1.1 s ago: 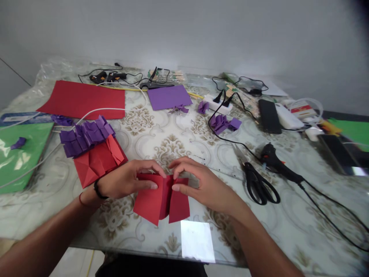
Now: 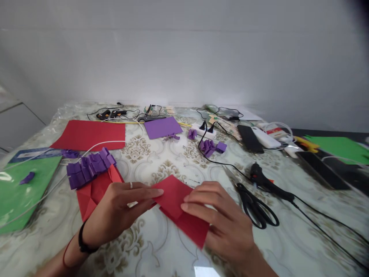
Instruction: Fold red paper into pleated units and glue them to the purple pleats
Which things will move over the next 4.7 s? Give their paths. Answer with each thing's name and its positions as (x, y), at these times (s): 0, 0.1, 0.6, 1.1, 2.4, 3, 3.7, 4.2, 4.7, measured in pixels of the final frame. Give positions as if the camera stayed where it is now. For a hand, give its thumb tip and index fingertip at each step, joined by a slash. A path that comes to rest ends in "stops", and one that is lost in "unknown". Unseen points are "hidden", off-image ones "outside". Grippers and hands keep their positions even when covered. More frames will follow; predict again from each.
folded red paper sheet: (180, 206) (184, 211) (186, 211) (184, 212) (179, 192) (180, 213) (181, 224) stops
left hand: (156, 199)/(167, 194) (151, 195)/(165, 192) (156, 212)/(161, 201) (153, 208)/(157, 202) (146, 198)/(140, 198) (154, 210)/(154, 204) (160, 222)/(167, 210) (159, 219)/(164, 212) (156, 217)/(160, 214)
right hand: (191, 210)/(180, 208) (193, 202)/(186, 200) (190, 198)/(188, 192) (193, 201)/(192, 198) (194, 197)/(198, 201) (187, 207)/(189, 195) (196, 217)/(189, 224) (196, 221)/(187, 220) (197, 217)/(194, 222)

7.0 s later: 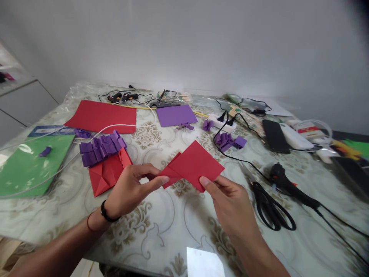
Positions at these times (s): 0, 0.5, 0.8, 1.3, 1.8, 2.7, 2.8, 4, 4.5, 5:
folded red paper sheet: (192, 166) (184, 172) (180, 173) (190, 204) (196, 212) (192, 176) (193, 176) (176, 172) (189, 169) (189, 201)
left hand: (168, 178)/(164, 186) (175, 186)/(169, 188) (173, 183)/(166, 192) (166, 191)/(185, 195) (177, 208)/(177, 173) (176, 183)/(171, 199) (175, 182)/(170, 197) (171, 184)/(169, 187) (166, 176)/(171, 194) (160, 187)/(171, 186)
right hand: (200, 176)/(194, 172) (191, 180)/(186, 177) (185, 186)/(184, 198) (193, 205)/(185, 195) (202, 207)/(193, 205) (187, 187)/(186, 187) (187, 187)/(186, 186) (190, 187)/(191, 185) (194, 185)/(191, 178) (201, 190)/(198, 194)

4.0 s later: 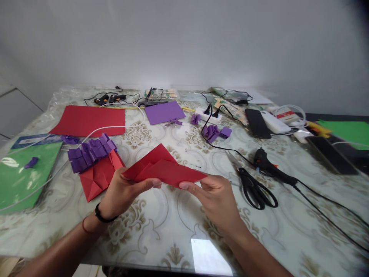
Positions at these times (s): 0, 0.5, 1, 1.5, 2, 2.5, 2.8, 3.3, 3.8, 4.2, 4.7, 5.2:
folded red paper sheet: (163, 168) (174, 164) (175, 193) (178, 192) (166, 173) (162, 189) (164, 193) (171, 197) (165, 194) (173, 190) (170, 185) (162, 189)
left hand: (159, 180)/(158, 183) (152, 173)/(159, 189) (144, 184)/(159, 182) (161, 205)/(162, 192) (156, 178)/(157, 162) (153, 191)/(163, 166) (159, 196)/(162, 183) (155, 177)/(159, 173) (155, 172)/(159, 171) (155, 172)/(160, 166) (156, 178)/(158, 163) (152, 177)/(154, 167)
right hand: (176, 181)/(177, 179) (180, 178)/(177, 172) (186, 182)/(183, 186) (188, 180)/(189, 163) (180, 187)/(170, 192) (184, 188)/(175, 198) (187, 186)/(179, 196) (196, 176)/(187, 182) (193, 177)/(186, 177) (197, 173)/(189, 171) (196, 176)/(186, 177) (195, 176)/(185, 177)

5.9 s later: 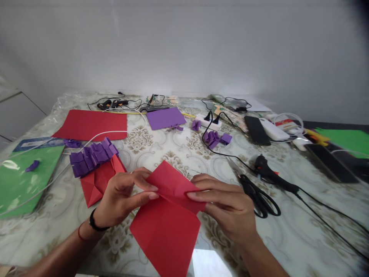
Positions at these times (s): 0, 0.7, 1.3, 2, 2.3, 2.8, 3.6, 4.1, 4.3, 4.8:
folded red paper sheet: (170, 215) (172, 208) (174, 205) (168, 200) (168, 204) (166, 200) (171, 200) (173, 207) (173, 211) (170, 213)
left hand: (157, 193)/(155, 193) (163, 202)/(169, 191) (162, 200)/(163, 192) (162, 204)/(166, 198) (161, 207)/(163, 201) (159, 206)/(154, 205) (157, 207)/(149, 201) (161, 213)/(151, 215) (160, 209)/(149, 213) (157, 208)/(151, 190)
right hand: (195, 199)/(189, 193) (192, 201)/(186, 195) (195, 199)/(197, 198) (189, 209)/(190, 197) (191, 205)/(193, 206) (187, 205)/(188, 197) (192, 200)/(189, 198) (190, 207)/(182, 202) stops

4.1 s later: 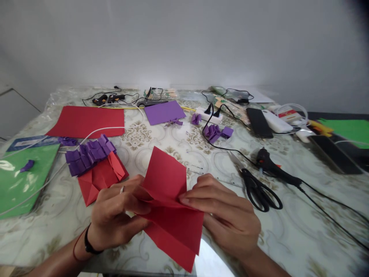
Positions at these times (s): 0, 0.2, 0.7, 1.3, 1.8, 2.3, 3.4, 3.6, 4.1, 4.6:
folded red paper sheet: (171, 208) (171, 212) (168, 215) (174, 216) (175, 215) (172, 208) (177, 213) (176, 212) (173, 203) (171, 196)
left hand: (158, 216)/(148, 218) (158, 212)/(146, 216) (154, 209)/(148, 191) (152, 193)/(156, 192) (155, 198)/(162, 199) (165, 204)/(162, 204) (160, 194)/(157, 205) (158, 190)/(153, 191) (156, 185)/(152, 165) (167, 198)/(166, 199)
right hand: (190, 206)/(181, 203) (192, 207)/(182, 204) (192, 207)/(181, 204) (190, 199)/(186, 202) (192, 195)/(188, 203) (183, 201)/(180, 204) (185, 193)/(174, 193) (185, 191)/(175, 195) (192, 189)/(173, 180) (172, 201)/(171, 199)

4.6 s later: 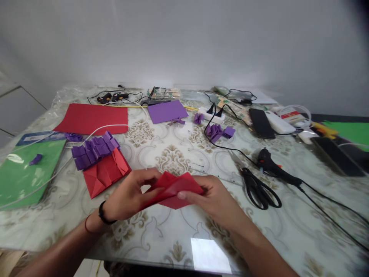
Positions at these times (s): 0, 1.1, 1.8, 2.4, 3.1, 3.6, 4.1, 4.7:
folded red paper sheet: (173, 189) (194, 215) (183, 212) (167, 183) (160, 174) (170, 172) (176, 189) (179, 193)
left hand: (170, 190)/(168, 192) (162, 200)/(176, 188) (165, 201)/(172, 189) (169, 188)/(152, 198) (163, 178)/(154, 184) (144, 157)/(150, 160) (162, 187)/(161, 169) (171, 192)/(167, 197)
right hand: (174, 194)/(173, 192) (197, 199)/(185, 190) (186, 195)/(179, 193) (174, 187)/(178, 198) (189, 178)/(188, 183) (203, 165)/(198, 165) (200, 169)/(195, 168) (178, 189)/(177, 185)

